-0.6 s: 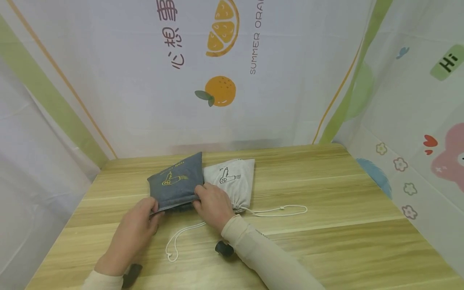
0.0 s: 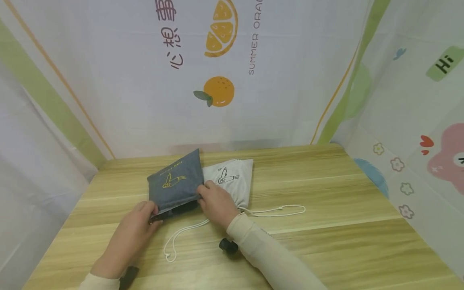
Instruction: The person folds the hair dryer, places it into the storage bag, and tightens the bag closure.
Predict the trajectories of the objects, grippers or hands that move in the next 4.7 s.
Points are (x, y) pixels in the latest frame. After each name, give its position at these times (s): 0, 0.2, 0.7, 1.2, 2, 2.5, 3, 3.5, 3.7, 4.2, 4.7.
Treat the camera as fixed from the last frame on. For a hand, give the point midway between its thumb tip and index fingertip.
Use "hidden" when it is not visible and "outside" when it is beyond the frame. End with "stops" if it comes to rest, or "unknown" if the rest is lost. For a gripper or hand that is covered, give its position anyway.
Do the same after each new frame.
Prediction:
left hand: (155, 220) (156, 223) (156, 225) (153, 222) (151, 220) (148, 219) (144, 226) (139, 225) (138, 230) (141, 228) (125, 234)
right hand: (194, 199) (196, 198) (196, 201) (196, 204) (197, 206) (198, 208) (202, 207) (206, 207) (207, 205) (205, 205) (219, 205)

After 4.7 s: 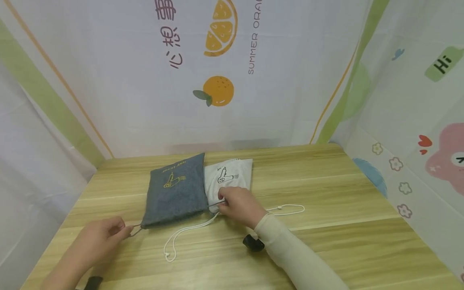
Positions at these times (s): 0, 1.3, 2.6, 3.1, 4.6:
left hand: (124, 234) (117, 223) (108, 224) (105, 226) (89, 231)
right hand: (218, 204) (226, 195) (236, 194) (240, 193) (254, 191)

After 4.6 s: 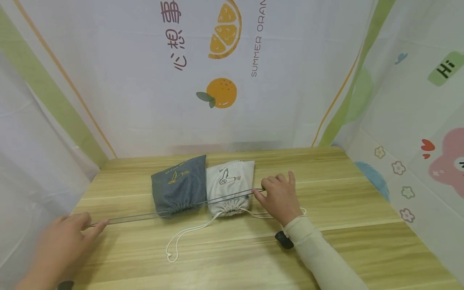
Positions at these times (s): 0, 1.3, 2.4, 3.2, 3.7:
left hand: (92, 230) (85, 229) (108, 225) (127, 204) unknown
right hand: (256, 193) (264, 194) (261, 191) (293, 184) unknown

